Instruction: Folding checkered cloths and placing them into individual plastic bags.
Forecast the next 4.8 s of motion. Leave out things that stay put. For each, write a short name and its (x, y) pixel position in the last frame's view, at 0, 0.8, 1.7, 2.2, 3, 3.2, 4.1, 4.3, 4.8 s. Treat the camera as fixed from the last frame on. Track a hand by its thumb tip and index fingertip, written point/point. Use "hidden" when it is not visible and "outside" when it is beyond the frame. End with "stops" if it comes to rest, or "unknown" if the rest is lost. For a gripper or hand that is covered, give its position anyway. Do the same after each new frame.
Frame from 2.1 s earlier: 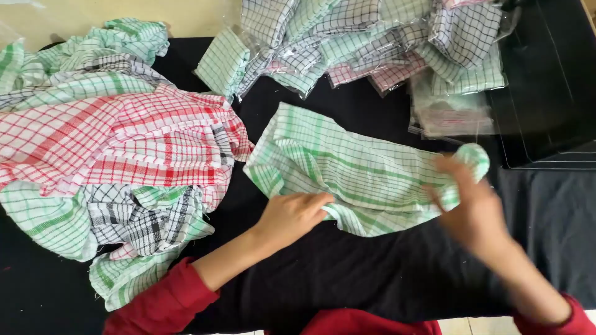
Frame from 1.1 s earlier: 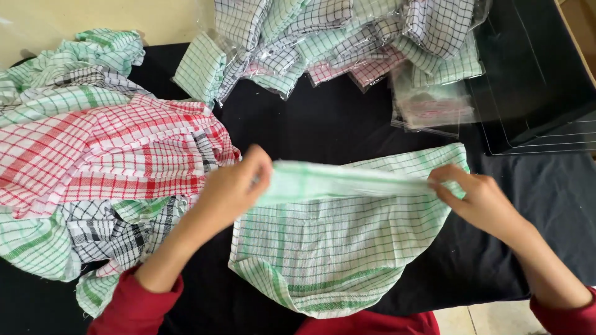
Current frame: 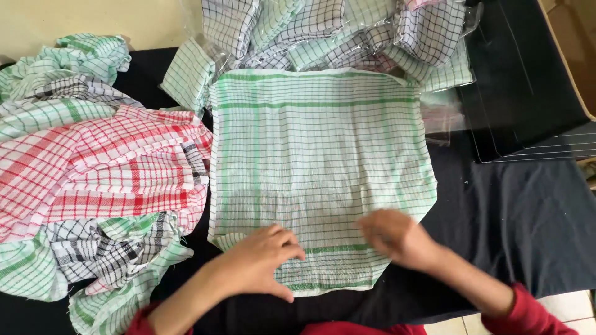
green and white checkered cloth: (319, 177) (319, 169) (325, 169) (330, 225) (328, 202) (329, 201) (330, 201) (331, 203) (326, 191)
left hand: (291, 302)/(303, 257) (288, 262)/(284, 261) (272, 270)/(261, 261) (238, 322)/(223, 315) (216, 181)/(211, 180) (223, 182)/(216, 175) (259, 172)/(255, 152) (254, 187)/(246, 184) (236, 154)/(231, 149)
right hand: (368, 236)/(359, 227) (335, 276)/(337, 264) (475, 224)/(448, 210) (468, 292)/(461, 308) (443, 178)/(437, 176) (431, 177)/(424, 169) (424, 158)/(427, 144) (421, 173)/(420, 165) (416, 130)/(418, 119)

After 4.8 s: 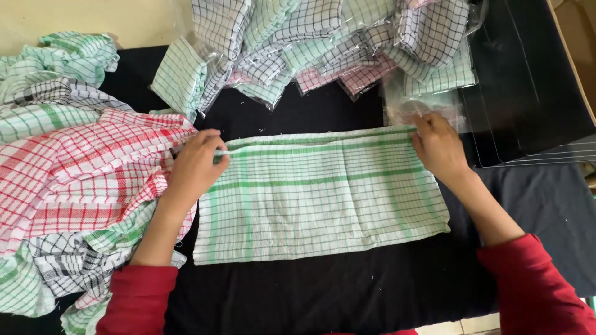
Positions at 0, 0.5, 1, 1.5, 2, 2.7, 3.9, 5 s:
left hand: (228, 157)/(223, 153) (230, 159)/(225, 157) (222, 146)/(217, 132) (288, 152)/(295, 141) (305, 166)/(308, 147) (259, 200)/(246, 166) (418, 178)/(424, 144) (312, 181)/(305, 151)
right hand: (414, 133)/(417, 121) (428, 140)/(429, 129) (419, 129)/(428, 120) (371, 146)/(366, 136) (353, 171)/(352, 151) (436, 206)/(447, 209) (469, 213)/(461, 213) (321, 180)/(324, 149)

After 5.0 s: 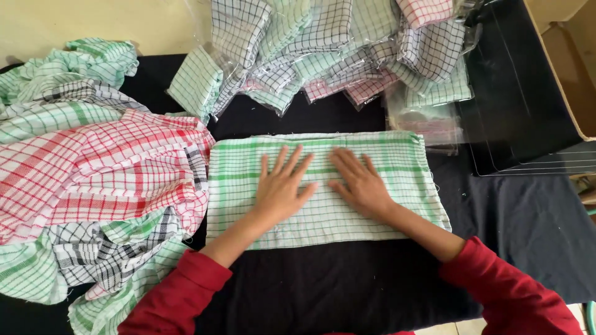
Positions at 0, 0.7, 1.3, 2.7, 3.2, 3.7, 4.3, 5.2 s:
green and white checkered cloth: (323, 191) (325, 190) (325, 213) (328, 215) (340, 211) (337, 211) (342, 211) (358, 206)
left hand: (318, 184)/(312, 156) (249, 150)/(248, 145) (216, 224)/(224, 225) (251, 208)/(246, 179) (243, 198)/(236, 188) (326, 222)/(327, 189) (247, 219)/(230, 220) (368, 238)/(355, 173)
right hand: (326, 184)/(329, 155) (390, 138)/(386, 137) (449, 214)/(434, 213) (411, 198)/(412, 176) (445, 184)/(448, 170) (352, 210)/(351, 178) (384, 199)/(388, 172) (360, 208)/(357, 188)

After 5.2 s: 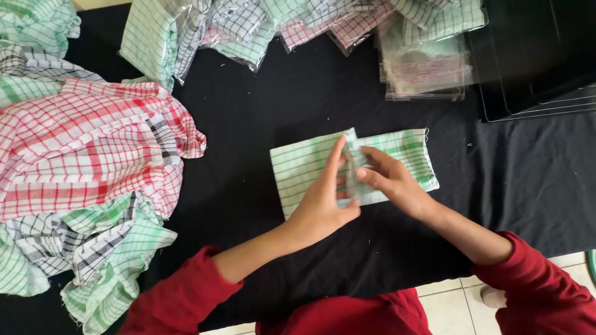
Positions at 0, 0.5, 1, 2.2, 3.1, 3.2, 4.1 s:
green and white checkered cloth: (349, 169) (366, 172) (369, 171) (362, 172) (309, 178) (321, 177) (333, 171)
left hand: (359, 205)/(343, 134) (330, 155)/(331, 130) (349, 192)/(354, 153) (308, 173)/(287, 168) (272, 188)/(259, 139) (305, 185)/(289, 122) (353, 195)/(348, 150)
right hand: (352, 171)/(350, 149) (406, 158)/(413, 147) (417, 154)/(430, 146) (381, 165)/(385, 132) (373, 168)/(361, 150) (365, 169)/(349, 158) (365, 150)/(365, 132)

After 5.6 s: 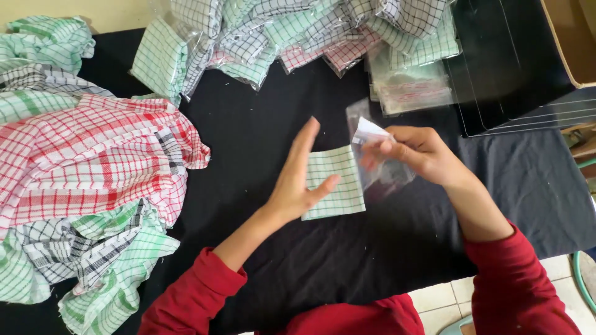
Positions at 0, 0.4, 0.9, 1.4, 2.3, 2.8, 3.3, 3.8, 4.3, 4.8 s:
green and white checkered cloth: (332, 183) (332, 183) (332, 183) (332, 183) (329, 185) (329, 184) (328, 184) (356, 161) (354, 138) (335, 160)
clear plastic bag: (377, 156) (328, 187) (310, 188) (308, 190) (284, 184) (283, 194) (282, 204) (281, 198) (282, 199) (275, 205)
left hand: (337, 177)/(316, 123) (316, 155)/(321, 156) (306, 161)/(305, 156) (309, 166)/(306, 160) (329, 233)/(328, 188) (297, 163)/(303, 159) (299, 173)/(303, 171) (294, 171)/(297, 156) (294, 171)/(299, 152) (294, 171)/(302, 154)
right hand: (370, 147)/(362, 156) (352, 139)/(340, 156) (346, 151)/(340, 151) (343, 154)/(337, 152) (333, 171)/(325, 153) (361, 146)/(348, 145) (338, 177)/(342, 166) (364, 156)/(370, 133) (374, 142)/(389, 120) (355, 156)/(358, 135)

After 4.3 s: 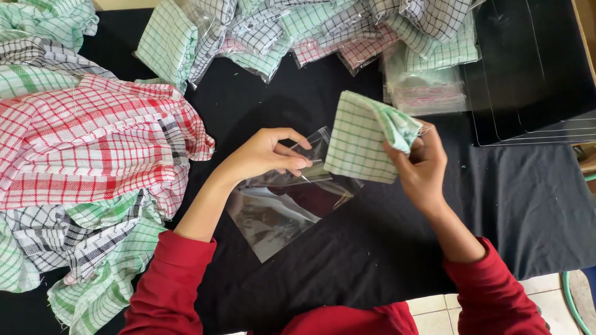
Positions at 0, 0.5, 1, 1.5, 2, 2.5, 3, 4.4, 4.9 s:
green and white checkered cloth: (369, 138) (347, 159) (342, 172) (338, 180) (320, 195) (330, 163) (351, 127) (341, 132) (342, 136)
clear plastic bag: (291, 195) (283, 201) (282, 199) (285, 198) (289, 205) (298, 166) (317, 112) (327, 121) (327, 123)
left hand: (305, 168)/(311, 148) (305, 168)/(314, 151) (304, 168)/(312, 148) (306, 172)/(316, 146) (319, 182)/(328, 156) (257, 93)/(267, 91) (339, 158)/(325, 130) (323, 143)/(312, 118) (334, 152)/(320, 124)
right hand: (388, 143)/(405, 122) (367, 157)/(372, 136) (356, 164)/(354, 144) (351, 170)/(346, 153) (339, 181)/(338, 169) (354, 159)/(355, 153) (375, 137)/(373, 127) (365, 153)/(367, 146) (357, 158)/(357, 152)

